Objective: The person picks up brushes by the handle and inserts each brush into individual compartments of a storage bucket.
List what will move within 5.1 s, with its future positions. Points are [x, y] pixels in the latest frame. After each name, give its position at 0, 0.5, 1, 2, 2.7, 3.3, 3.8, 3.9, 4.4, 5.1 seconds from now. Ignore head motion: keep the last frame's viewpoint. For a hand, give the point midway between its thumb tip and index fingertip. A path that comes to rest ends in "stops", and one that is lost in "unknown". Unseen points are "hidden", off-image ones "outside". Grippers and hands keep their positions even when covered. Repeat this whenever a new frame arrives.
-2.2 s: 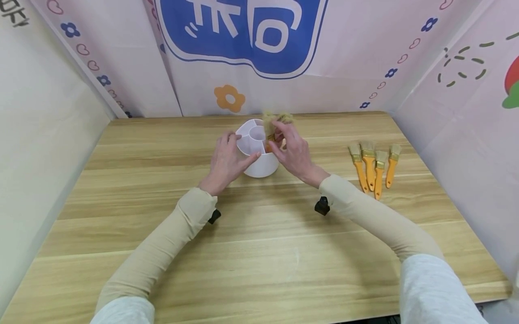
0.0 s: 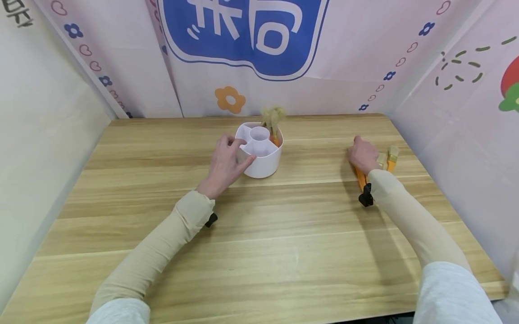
orange-handled paintbrush: [359, 173] [359, 174] [358, 173] [341, 160] [327, 151] [315, 136] [307, 126] [306, 124] [302, 113] [299, 108]
right hand: [347, 147] [346, 151] [345, 151] [334, 139] [321, 129] [313, 114] [308, 102] [307, 100] [304, 92] [300, 87]

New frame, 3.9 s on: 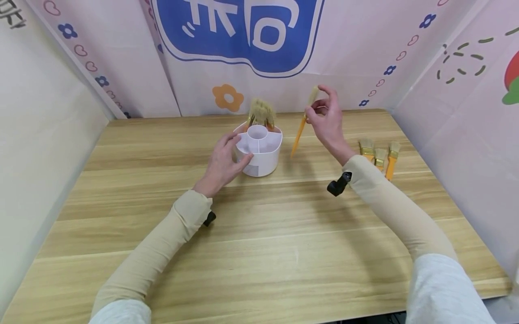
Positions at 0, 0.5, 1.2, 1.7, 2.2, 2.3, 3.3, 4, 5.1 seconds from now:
orange-handled paintbrush: [303, 121] [299, 110] [295, 106] [284, 119] [276, 131] [274, 131] [269, 136] stops
right hand: [305, 97] [301, 89] [297, 84] [281, 98] [270, 116] [268, 118] [262, 120] [277, 123] [352, 138]

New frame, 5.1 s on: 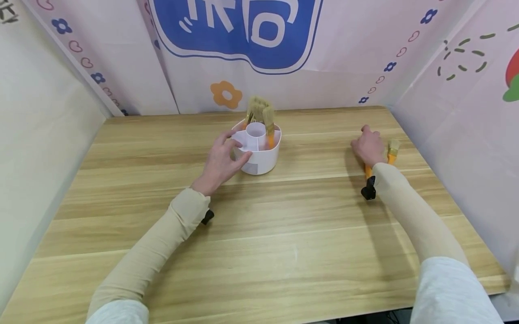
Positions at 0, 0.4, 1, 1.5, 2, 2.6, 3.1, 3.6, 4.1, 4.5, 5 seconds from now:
wide orange-handled paintbrush: [368, 168] [368, 167] [369, 167] [365, 165] [357, 162] [343, 161] [335, 162] [329, 162] [320, 160] [316, 157] [313, 148]
right hand: [352, 136] [355, 138] [355, 140] [351, 137] [341, 135] [327, 135] [314, 136] [310, 136] [302, 134] [300, 131] [300, 121]

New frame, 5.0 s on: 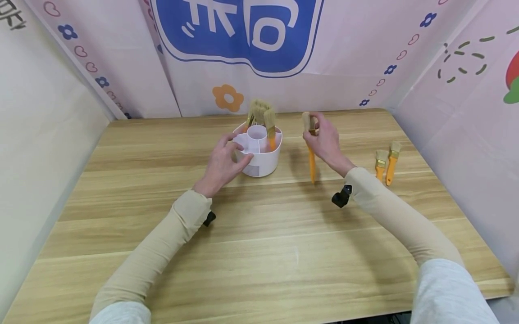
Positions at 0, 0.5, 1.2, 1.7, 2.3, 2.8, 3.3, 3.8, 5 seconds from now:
wide orange-handled paintbrush: [311, 148] [309, 138] [303, 121] [297, 113] [283, 117] [273, 133] stops
right hand: [301, 124] [303, 118] [300, 105] [294, 100] [279, 103] [266, 117] [263, 121] [265, 124] [333, 134]

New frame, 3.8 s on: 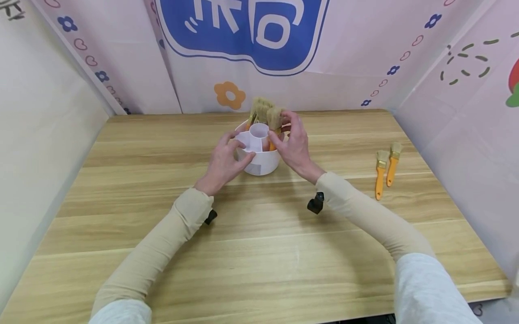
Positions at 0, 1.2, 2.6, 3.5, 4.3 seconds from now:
orange-handled paintbrush: [380, 174] [380, 174] [380, 175] [379, 172] [368, 157]
right hand: [268, 123] [336, 134] [374, 151] [371, 151] [367, 135]

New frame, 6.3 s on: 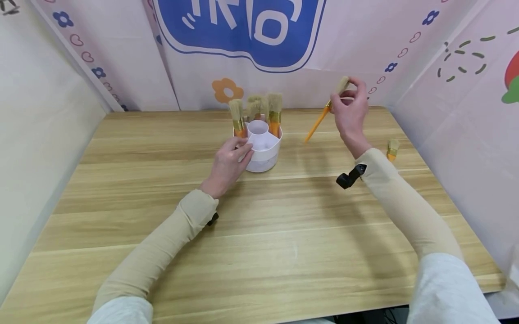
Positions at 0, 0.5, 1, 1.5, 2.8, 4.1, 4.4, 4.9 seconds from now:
orange-handled paintbrush: [327, 110] [307, 97] [286, 91] [262, 112] [252, 120] stops
right hand: [331, 86] [314, 71] [291, 68] [257, 97] [244, 114] [298, 111] [334, 117] [377, 126]

